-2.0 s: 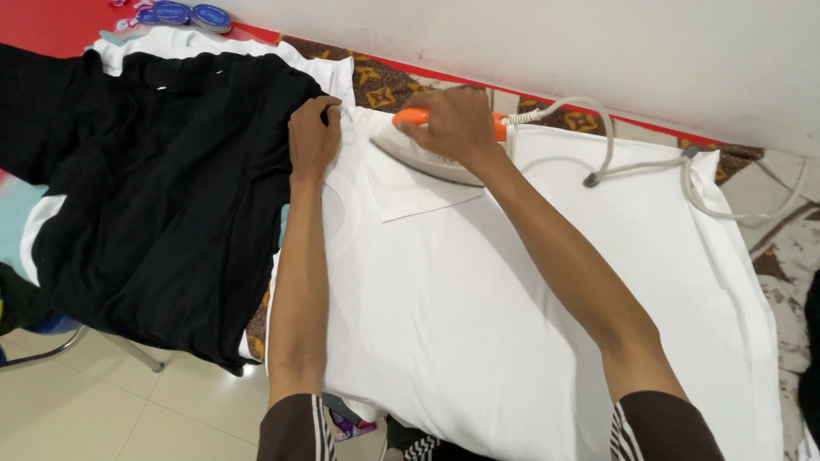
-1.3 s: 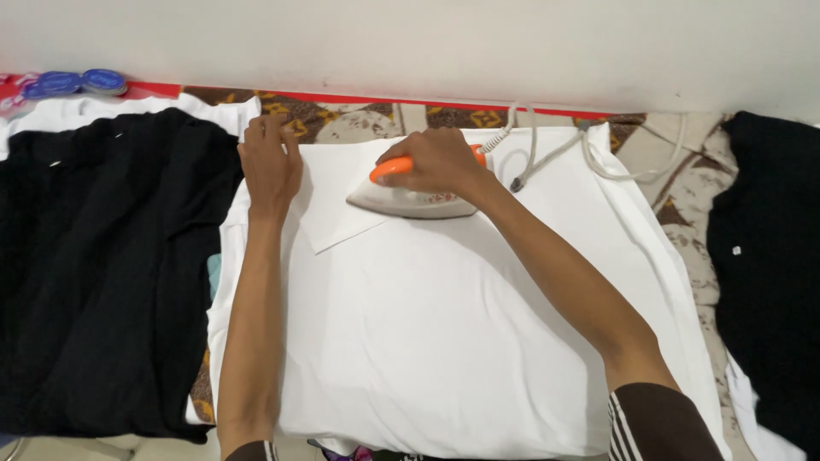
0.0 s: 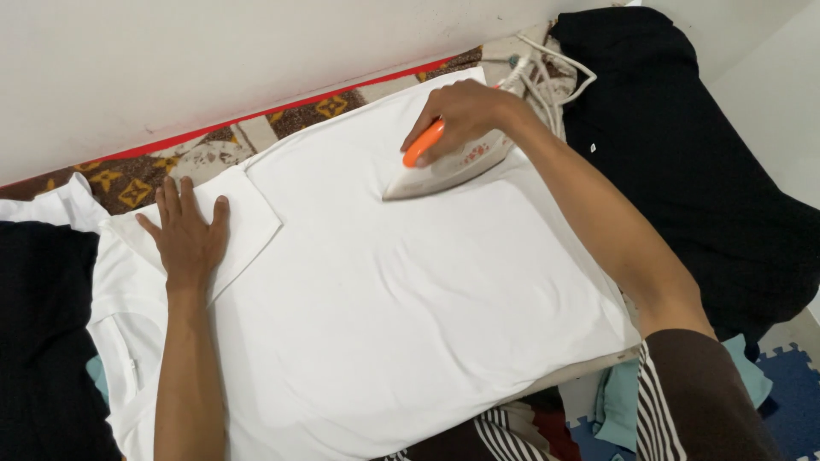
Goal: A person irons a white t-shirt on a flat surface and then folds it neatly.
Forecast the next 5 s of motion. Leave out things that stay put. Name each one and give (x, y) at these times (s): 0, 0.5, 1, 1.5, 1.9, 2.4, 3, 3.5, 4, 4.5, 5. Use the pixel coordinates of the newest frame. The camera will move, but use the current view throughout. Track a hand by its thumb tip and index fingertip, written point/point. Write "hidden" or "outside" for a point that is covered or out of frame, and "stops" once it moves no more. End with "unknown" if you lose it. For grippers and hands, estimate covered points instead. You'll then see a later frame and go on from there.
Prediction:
white iron with orange handle: (451, 156) (429, 169) (485, 276) (517, 184) (463, 126) (356, 147) (318, 164) (418, 307) (406, 177) (423, 236) (517, 247)
right hand: (419, 158)/(409, 151) (377, 152)/(382, 143) (454, 280)/(443, 256) (477, 171)/(475, 151) (425, 95)/(457, 103) (309, 127)/(325, 124) (269, 154)/(286, 148) (404, 345)/(385, 325) (359, 160)/(375, 142) (402, 255)/(387, 232) (483, 243)/(483, 216)

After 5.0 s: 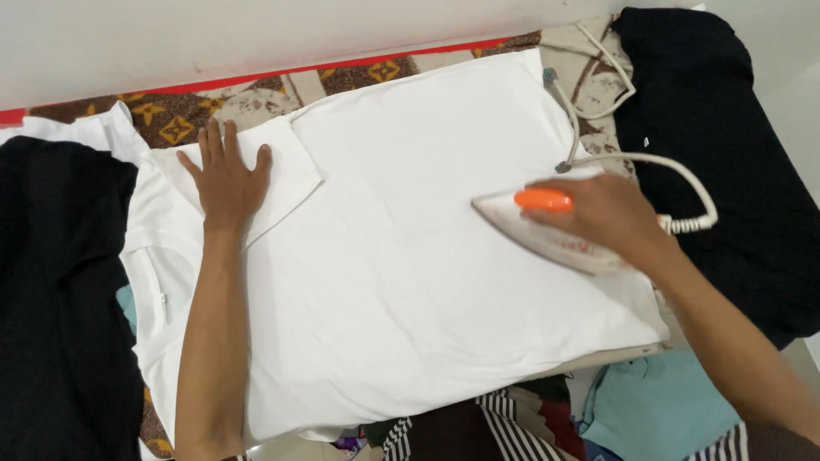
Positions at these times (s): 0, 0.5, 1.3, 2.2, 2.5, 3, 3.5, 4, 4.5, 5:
white iron with orange handle: (561, 228) (520, 124) (368, 301) (417, 413) (426, 288) (402, 132) (554, 89) (456, 123) (559, 149) (643, 213)
right hand: (529, 219)/(528, 194) (486, 93)/(510, 101) (402, 316)/(386, 298) (458, 440)/(435, 393) (422, 258)/(433, 232) (370, 100)/(405, 98) (523, 54)/(562, 68) (408, 81)/(441, 76) (510, 104)/(534, 109) (576, 227)/(563, 203)

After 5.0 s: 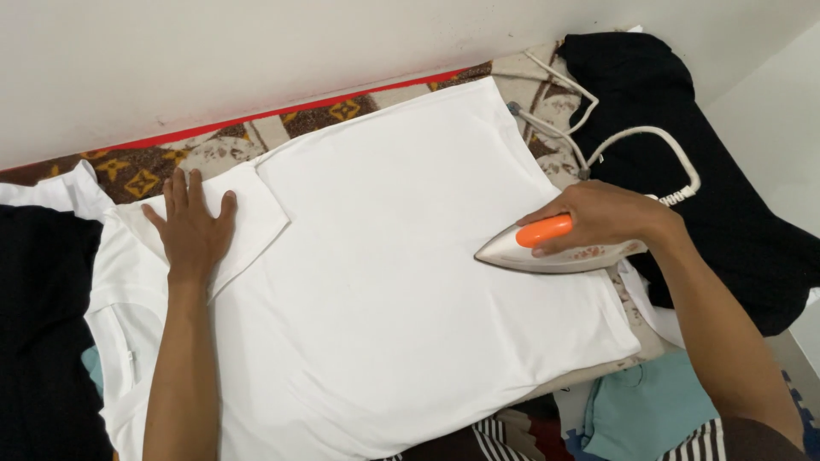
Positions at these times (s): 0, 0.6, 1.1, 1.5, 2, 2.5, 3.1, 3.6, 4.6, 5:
white iron with orange handle: (560, 246) (554, 273) (516, 154) (537, 103) (566, 62) (583, 90) (529, 144) stops
white t-shirt: (359, 284) (359, 284) (359, 284) (359, 284) (359, 284) (359, 284) (359, 284) (383, 275) (379, 282) (380, 275)
left hand: (229, 194)/(195, 173) (230, 193)/(195, 172) (231, 193)/(196, 175) (229, 195)/(195, 172) (232, 195)/(197, 173) (255, 215)/(221, 189) (280, 448)/(241, 413) outside (198, 418)/(171, 392) (190, 364)/(200, 350)
right hand: (532, 249)/(520, 226) (537, 298)/(514, 271) (479, 123)/(497, 115) (518, 49)/(546, 70) (598, 48)/(605, 32) (607, 96)/(597, 88) (528, 257)/(532, 210) (341, 282)/(321, 234) (298, 343)/(291, 324) (298, 342)/(303, 333)

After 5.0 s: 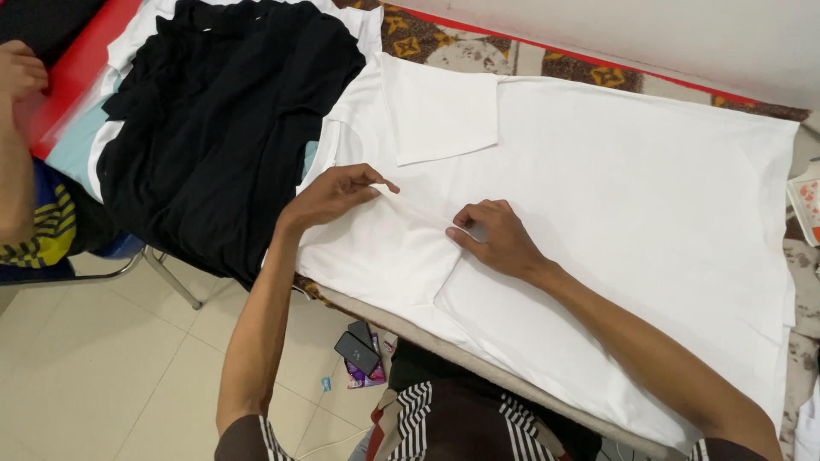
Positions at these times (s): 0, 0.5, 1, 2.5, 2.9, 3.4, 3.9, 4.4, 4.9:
white iron with orange handle: (807, 205) (807, 205) (807, 205) (807, 205) (807, 205) outside (660, 178) (417, 240) (382, 221)
white t-shirt: (536, 233) (535, 233) (537, 235) (526, 226) (530, 233) (529, 236) (524, 228) (508, 230) (508, 239)
left hand: (378, 191)/(388, 186) (390, 166)/(395, 174) (399, 166)/(415, 164) (303, 242)/(292, 255) (299, 246)/(297, 251) (300, 248)/(298, 250) (296, 246)/(294, 253) (287, 254)/(289, 250) (285, 256)/(289, 250)
right hand: (450, 233)/(455, 230) (456, 234)/(462, 234) (460, 235)/(460, 220) (394, 310)/(378, 261) (493, 359)/(473, 316) outside (657, 183)/(681, 149) (365, 251)/(377, 224) (332, 230)/(347, 204)

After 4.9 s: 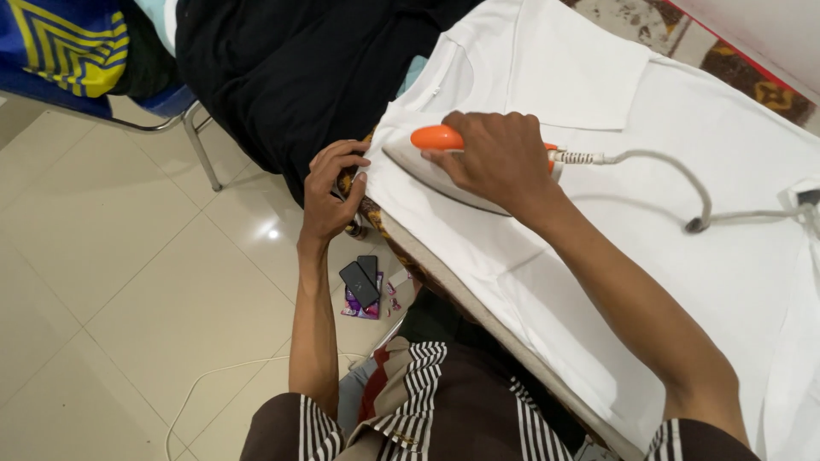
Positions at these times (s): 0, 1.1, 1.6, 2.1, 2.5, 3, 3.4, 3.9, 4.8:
white iron with orange handle: (468, 166) (474, 162) (454, 150) (510, 188) (594, 266) (716, 314) (813, 385) outside outside
left hand: (364, 169)/(370, 164) (357, 180)/(360, 181) (356, 180)/(359, 180) (357, 179)/(359, 179) (358, 180)/(359, 181) (372, 176)/(372, 173) (513, 197)/(515, 156) (647, 111)/(652, 85) (664, 73)/(665, 69)
right hand: (428, 159)/(450, 136) (429, 166)/(443, 145) (423, 159)/(433, 138) (469, 191)/(476, 172) (544, 282)/(543, 258) (591, 320)/(599, 302) (637, 401)/(643, 379) outside outside

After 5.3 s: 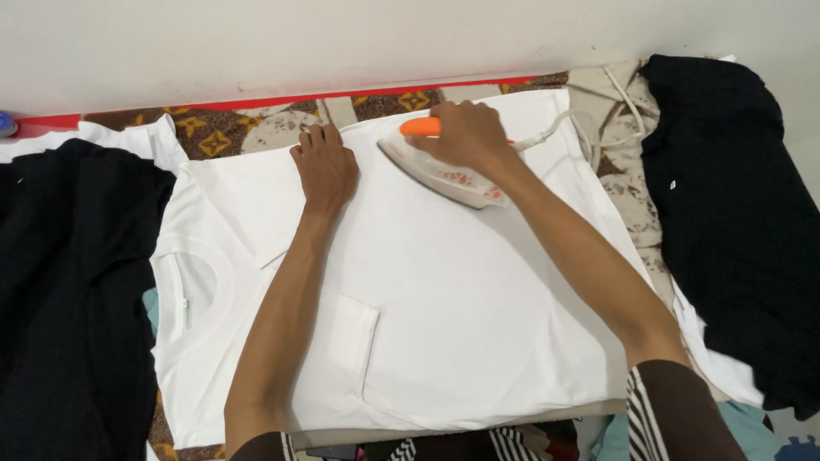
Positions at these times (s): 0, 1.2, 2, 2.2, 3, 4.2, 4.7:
white iron with orange handle: (446, 164) (572, 128) (616, 182) (596, 179) (500, 139) (551, 277) (566, 115)
left hand: (335, 149)/(333, 143) (331, 153)/(338, 143) (333, 156)/(338, 145) (337, 156)/(338, 144) (392, 153)/(382, 126) stops
right hand: (407, 138)/(438, 131) (546, 99)/(561, 99) (588, 150)/(623, 152) (566, 173)/(603, 170) (474, 135)/(484, 121) (549, 313)/(551, 291) (533, 100)/(581, 96)

